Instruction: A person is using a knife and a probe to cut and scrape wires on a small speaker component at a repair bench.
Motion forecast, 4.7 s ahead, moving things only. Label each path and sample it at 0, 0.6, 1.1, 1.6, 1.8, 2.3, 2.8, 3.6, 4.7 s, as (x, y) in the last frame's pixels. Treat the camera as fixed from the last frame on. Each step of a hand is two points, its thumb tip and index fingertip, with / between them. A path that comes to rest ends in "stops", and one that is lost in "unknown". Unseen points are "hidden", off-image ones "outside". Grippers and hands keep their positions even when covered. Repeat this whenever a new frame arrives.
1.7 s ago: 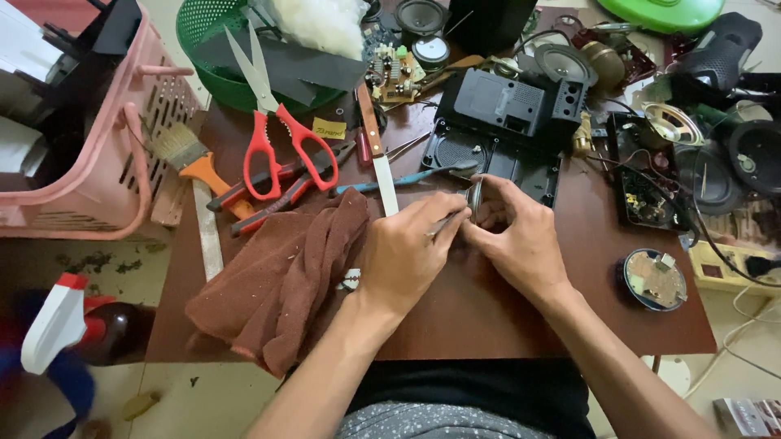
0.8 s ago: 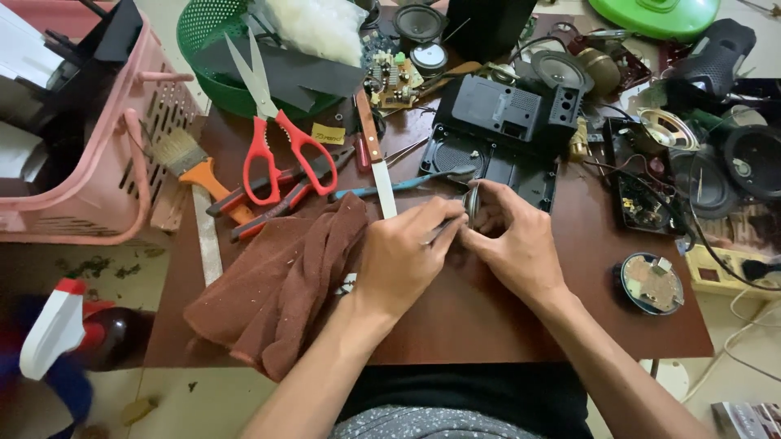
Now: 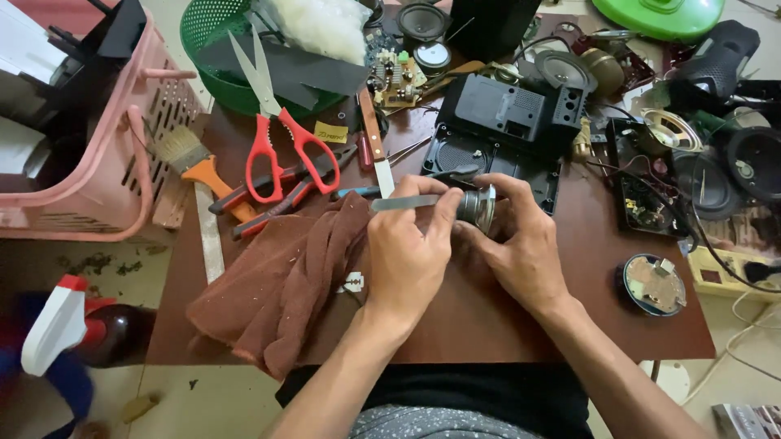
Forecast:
wooden-handled knife: (377, 150) (377, 150) (377, 150) (377, 150) (377, 150) (377, 150) (377, 150) (377, 150) (390, 123)
flat metal probe (tweezers): (419, 201) (433, 214) (434, 229) (437, 224) (435, 233) (449, 242) (436, 242) (396, 206) (438, 238)
left hand: (462, 192)/(451, 196) (476, 209)/(464, 208) (463, 215)/(456, 219) (461, 208)/(455, 219) (459, 215)/(455, 225) (466, 215)/(473, 218) (467, 218)/(458, 227) (414, 225)/(408, 229) (441, 185)/(431, 183)
right hand: (459, 228)/(484, 180) (476, 232)/(481, 184) (460, 234)/(472, 190) (463, 234)/(471, 192) (462, 234)/(471, 192) (465, 232)/(474, 193) (463, 238)/(468, 197) (461, 226)/(478, 194) (452, 227)/(483, 196)

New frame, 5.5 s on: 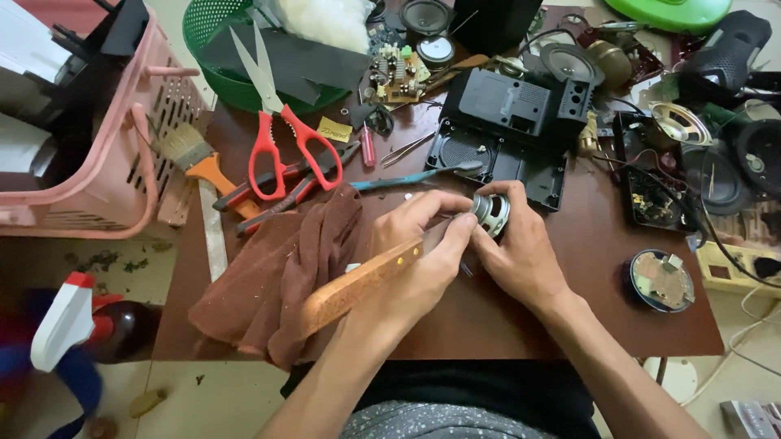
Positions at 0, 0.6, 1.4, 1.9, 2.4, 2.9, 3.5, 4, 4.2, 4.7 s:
wooden-handled knife: (402, 259) (445, 265) (444, 277) (441, 265) (468, 274) (436, 254) (479, 261) (423, 219) (458, 252) (441, 256)
left hand: (469, 216)/(473, 207) (470, 228)/(472, 224) (483, 220)/(476, 218) (477, 222)/(480, 215) (483, 223)/(487, 221) (476, 219)/(475, 214) (485, 219)/(484, 216) (471, 208)/(473, 210) (476, 217)/(479, 209) (474, 215)/(475, 211)

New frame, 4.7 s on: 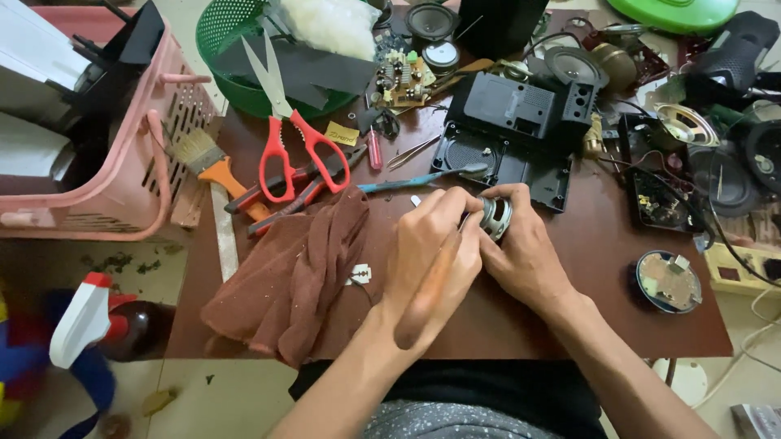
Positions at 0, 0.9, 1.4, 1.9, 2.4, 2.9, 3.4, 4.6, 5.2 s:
wooden-handled knife: (444, 257) (459, 262) (418, 228) (421, 224) (439, 246) (430, 251) (430, 233) (432, 246) (425, 241)

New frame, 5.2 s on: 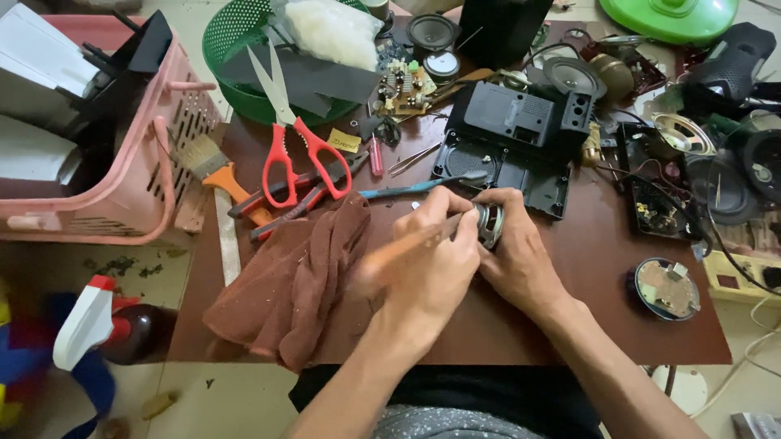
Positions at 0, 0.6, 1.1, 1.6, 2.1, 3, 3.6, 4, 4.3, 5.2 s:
wooden-handled knife: (426, 239) (447, 263) (426, 253) (440, 257) (425, 239) (419, 245) (453, 261) (442, 257) (418, 247) (372, 204)
right hand: (469, 241)/(480, 198) (468, 232)/(482, 194) (467, 234)/(481, 194) (467, 238)/(479, 197) (463, 240)/(476, 199) (460, 238)/(476, 200) (465, 236)/(478, 198) (466, 240)/(476, 199) (466, 241)/(480, 200) (470, 244)/(466, 189)

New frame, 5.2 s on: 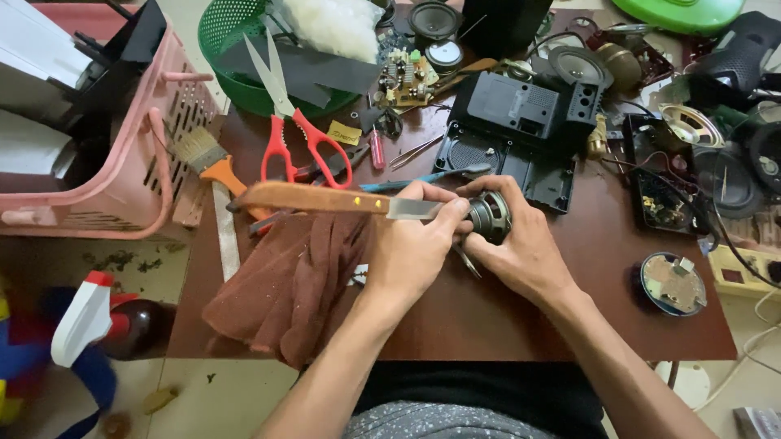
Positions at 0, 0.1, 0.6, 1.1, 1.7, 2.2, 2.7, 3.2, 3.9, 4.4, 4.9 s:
wooden-handled knife: (372, 204) (366, 197) (366, 184) (376, 183) (373, 198) (392, 212) (395, 220) (398, 218) (393, 211) (398, 218) (403, 228)
right hand: (471, 244)/(468, 189) (472, 245)/(467, 192) (470, 245)/(466, 196) (467, 247)/(462, 197) (463, 243)/(463, 192) (464, 238)/(470, 194) (461, 235)/(469, 193) stops

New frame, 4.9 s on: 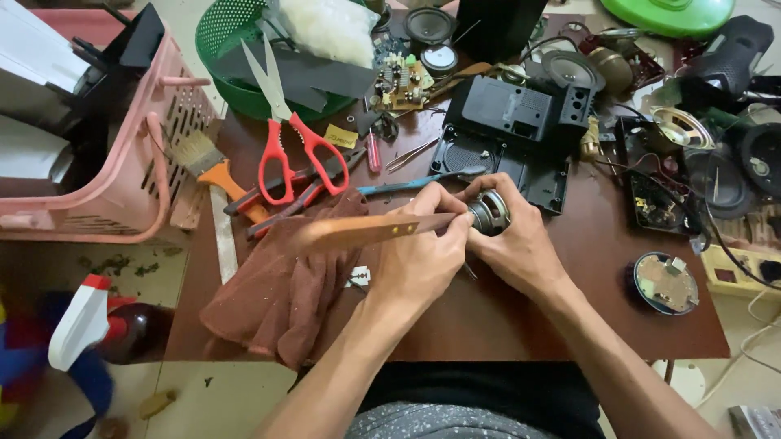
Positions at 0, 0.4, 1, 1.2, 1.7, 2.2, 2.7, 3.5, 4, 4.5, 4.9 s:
wooden-handled knife: (402, 227) (397, 223) (371, 200) (372, 199) (370, 197) (373, 198) (369, 213) (361, 198) (384, 195) (391, 166) (384, 186)
left hand: (463, 220)/(461, 218) (465, 221)/(461, 217) (463, 214)/(458, 209) (465, 212)/(459, 208) (465, 212)/(456, 208) (465, 212)/(459, 207) (468, 211)/(461, 207) (466, 206)/(458, 205) (468, 215)/(470, 212) (474, 215)/(473, 207) (476, 211)/(471, 204)
right hand: (461, 229)/(466, 192) (461, 231)/(466, 196) (463, 238)/(465, 196) (464, 237)/(468, 197) (464, 237)/(468, 198) (464, 236)/(469, 193) (467, 234)/(497, 173) (463, 244)/(493, 187) (467, 242)/(503, 201) (462, 245)/(498, 204) (466, 239)/(488, 190)

